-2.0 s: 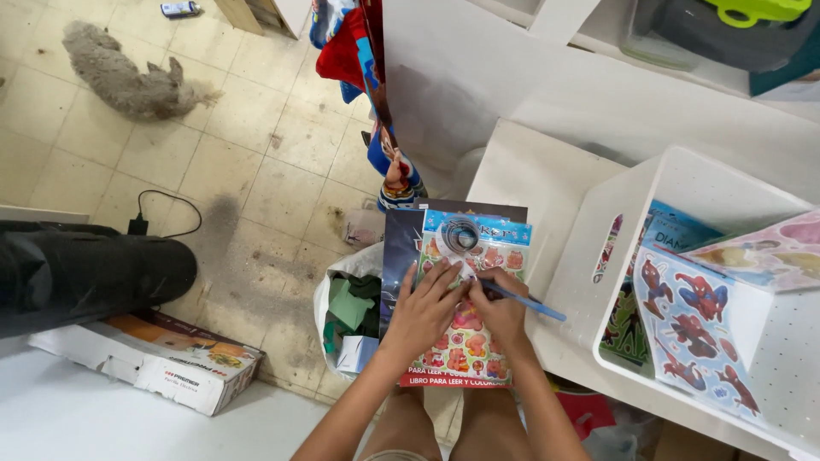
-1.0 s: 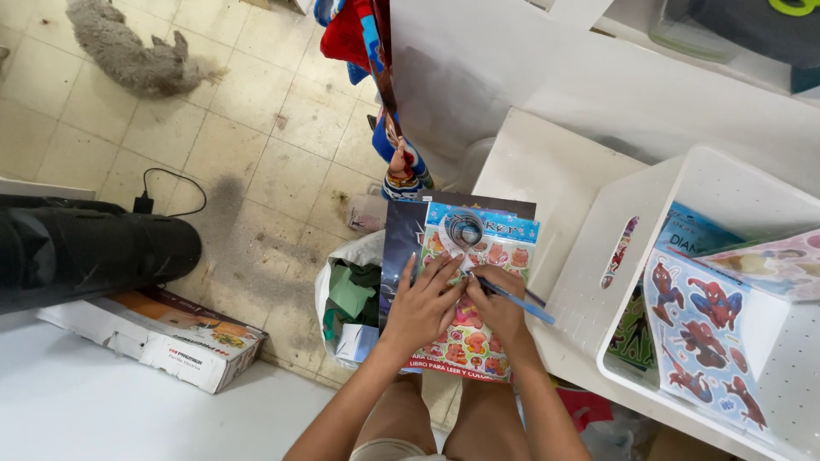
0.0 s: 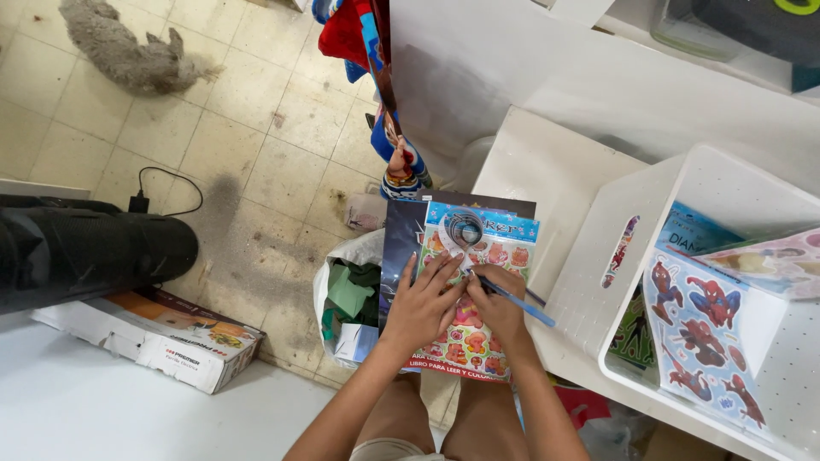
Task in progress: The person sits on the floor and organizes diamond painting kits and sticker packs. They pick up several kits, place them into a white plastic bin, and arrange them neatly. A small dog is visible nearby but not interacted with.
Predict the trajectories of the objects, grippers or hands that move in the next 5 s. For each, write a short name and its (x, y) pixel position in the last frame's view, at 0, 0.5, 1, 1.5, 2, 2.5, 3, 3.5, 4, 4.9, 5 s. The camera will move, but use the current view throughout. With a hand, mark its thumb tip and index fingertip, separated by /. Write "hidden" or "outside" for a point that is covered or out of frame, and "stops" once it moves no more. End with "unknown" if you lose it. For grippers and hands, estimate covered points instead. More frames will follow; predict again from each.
blue pen: (512, 298) (515, 297) (513, 298) (514, 298) (513, 299) (513, 308) (498, 245) (500, 236) stops
roll of white price labels: (463, 230) (463, 231) (463, 230) (464, 231) (462, 230) (463, 231) (470, 230) (477, 237) (480, 249) stops
left hand: (458, 299)/(470, 282) (458, 299)/(470, 280) (458, 299)/(472, 280) (458, 299)/(471, 280) (458, 300)/(471, 280) (459, 299)/(473, 280) (458, 300)/(475, 280) (463, 282)/(462, 274) (476, 288)/(474, 291) (485, 292)/(476, 295) (486, 292)/(477, 296)
right hand: (471, 272)/(467, 277) (473, 272)/(468, 276) (472, 272)/(468, 277) (475, 270)/(469, 274) (475, 269)/(472, 272) (489, 267)/(486, 260) (483, 283)/(494, 268) (480, 278)/(483, 272) (478, 304)/(485, 287) (495, 309)/(495, 311) (497, 310)/(494, 314)

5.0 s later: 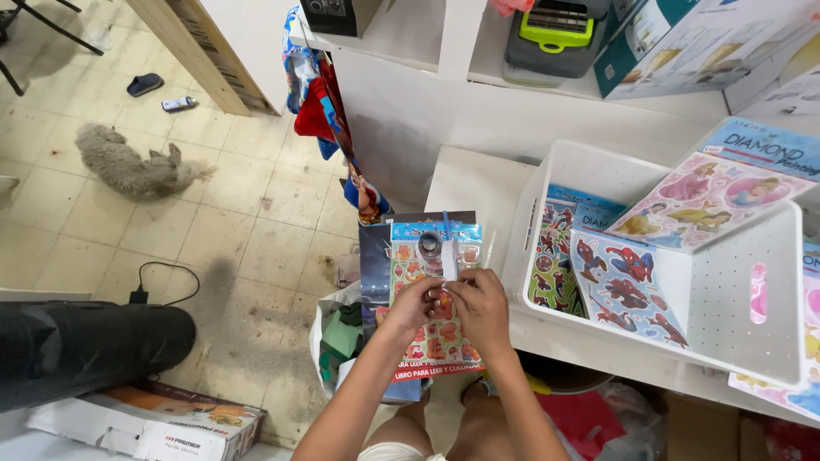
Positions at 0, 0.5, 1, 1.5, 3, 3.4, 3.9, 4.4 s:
left hand: (445, 280)/(439, 286) (445, 281)/(442, 288) (447, 279)/(446, 289) (465, 292)/(458, 270) outside outside outside outside
right hand: (450, 285)/(448, 287) (450, 286)/(449, 284) (458, 289)/(455, 290) (476, 303)/(475, 287) outside outside outside outside

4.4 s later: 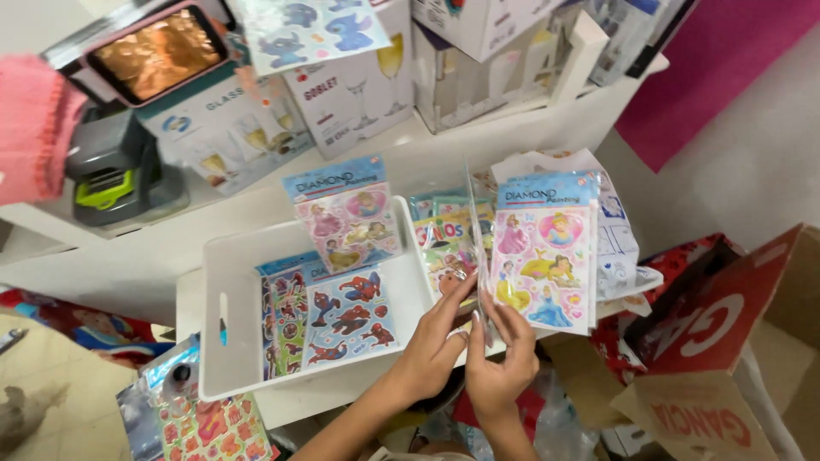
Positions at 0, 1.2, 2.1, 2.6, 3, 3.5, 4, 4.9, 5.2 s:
princess diamond painting kit: (479, 250) (296, 308) (289, 347) (293, 343) (292, 348) (288, 354) (280, 373) stops
left hand: (461, 331)/(477, 274) (207, 347)/(208, 313) (221, 317)/(221, 312) (247, 337)/(266, 320) (247, 342)/(264, 327) (237, 353)/(257, 341) (213, 377)/(234, 366) (235, 391)/(230, 377) (202, 392)/(197, 395)
right hand: (477, 321)/(500, 308) (298, 342)/(334, 288) (272, 355)/(276, 336) (268, 344)/(262, 342) (267, 344)/(258, 347) (262, 349)/(258, 352) (259, 366)/(271, 363) (255, 382)/(280, 373) (252, 395)/(270, 358)

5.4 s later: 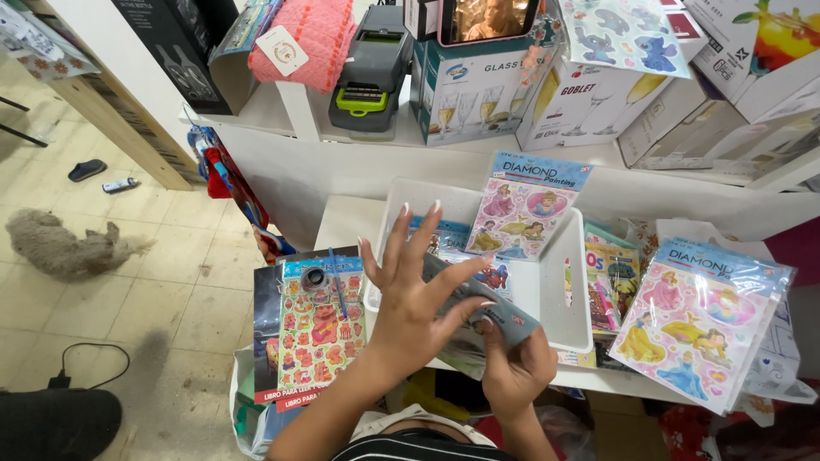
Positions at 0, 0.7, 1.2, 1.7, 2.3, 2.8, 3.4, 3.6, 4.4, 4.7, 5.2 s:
princess diamond painting kit: (484, 311) (535, 279) (539, 282) (569, 278) (541, 215) (534, 211) (520, 216) stops
Spider-Man diamond painting kit: (492, 277) (492, 277) (492, 277) (492, 277) (492, 277) (492, 277) (492, 277) (492, 244) (473, 239) (464, 220) (447, 197)
left hand: (485, 295)/(487, 263) (543, 367)/(539, 270) (510, 297)/(525, 281) (528, 289)/(542, 276) (490, 219)/(505, 198) (487, 216)/(482, 190) (490, 269)/(489, 244) (470, 300)/(456, 290) (416, 278)/(413, 273) (416, 257)/(416, 234) (396, 254)/(397, 232)
right hand: (488, 323)/(500, 312) (542, 374)/(533, 301) (513, 305)/(611, 261) (559, 281)/(626, 279) (552, 244)/(591, 217) (543, 233)/(591, 210) (496, 289)/(522, 262) (474, 321)/(484, 298) (472, 298)/(488, 282) (465, 295)/(477, 275) (448, 288)/(459, 262)

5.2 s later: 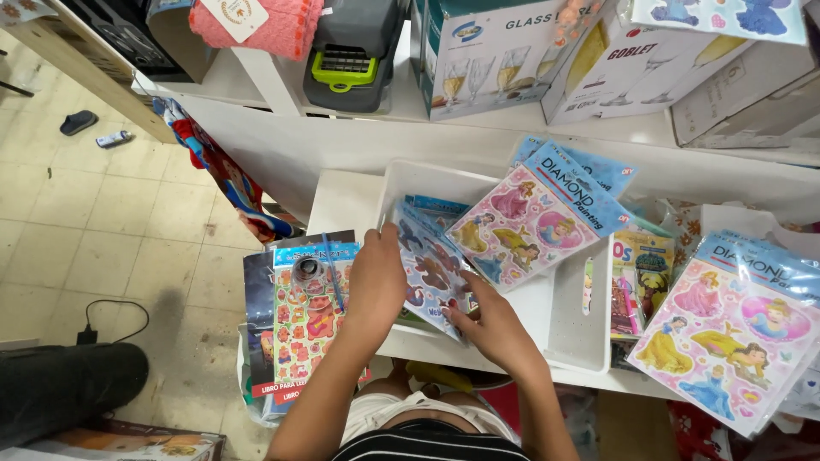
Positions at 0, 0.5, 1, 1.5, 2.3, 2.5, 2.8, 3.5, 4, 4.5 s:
Spider-Man diamond painting kit: (433, 271) (431, 282) (451, 293) (529, 233) (519, 190) (514, 190) (508, 186) (499, 188) (429, 238) (433, 273)
left hand: (388, 264)/(390, 236) (401, 288)/(402, 257) (405, 254)/(402, 218) (457, 266)/(479, 208) (514, 270)/(530, 243) (474, 253)/(498, 248) (466, 243)/(485, 238) (483, 272)/(497, 197) (478, 278)/(496, 259) (495, 268)/(519, 256)
right hand: (446, 311)/(461, 273) (434, 310)/(444, 274) (487, 296)/(502, 269) (561, 300)/(632, 259) (494, 297)/(511, 265) (493, 294)/(547, 258) (495, 295)/(612, 260) (484, 297)/(471, 275) (487, 297)/(482, 281) (491, 327)/(489, 328)

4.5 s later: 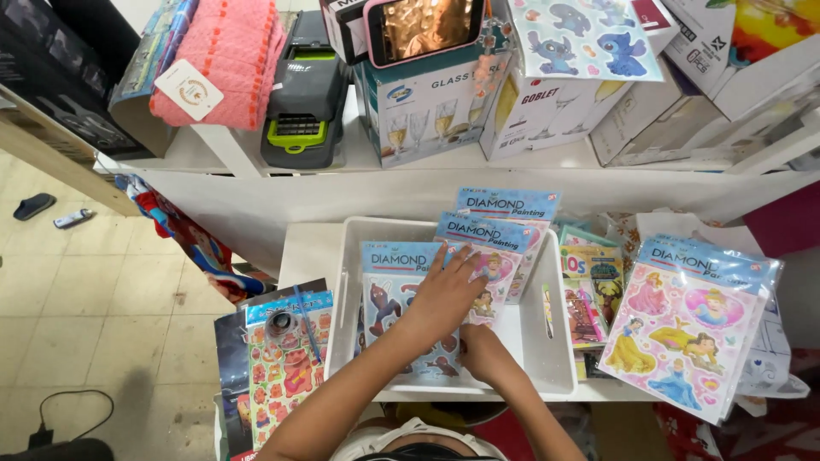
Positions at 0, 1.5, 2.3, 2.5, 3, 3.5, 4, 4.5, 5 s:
princess diamond painting kit: (487, 262) (517, 269) (516, 257) (515, 252) (511, 263) (505, 255) (502, 249) (499, 267) (499, 267)
princess diamond painting kit: (510, 209) (527, 207) (524, 192) (526, 190) (525, 200) (517, 191) (509, 191) stops
Spider-Man diamond painting kit: (404, 307) (421, 303) stops
left hand: (461, 295)/(481, 280) (476, 274)/(485, 252) (469, 255)/(473, 229) (467, 251)/(472, 224) (465, 251)/(475, 226) (462, 249)/(470, 228) (468, 266)/(469, 234) (428, 317)/(424, 277) (416, 327)/(407, 276)
right hand: (468, 353)/(466, 355) (525, 242)/(539, 235) (524, 249)/(575, 219) (487, 265)/(500, 215) (496, 253)/(563, 215) (514, 248)/(565, 210) (469, 274)/(492, 235) (439, 323)/(445, 280) (433, 330)/(437, 280)

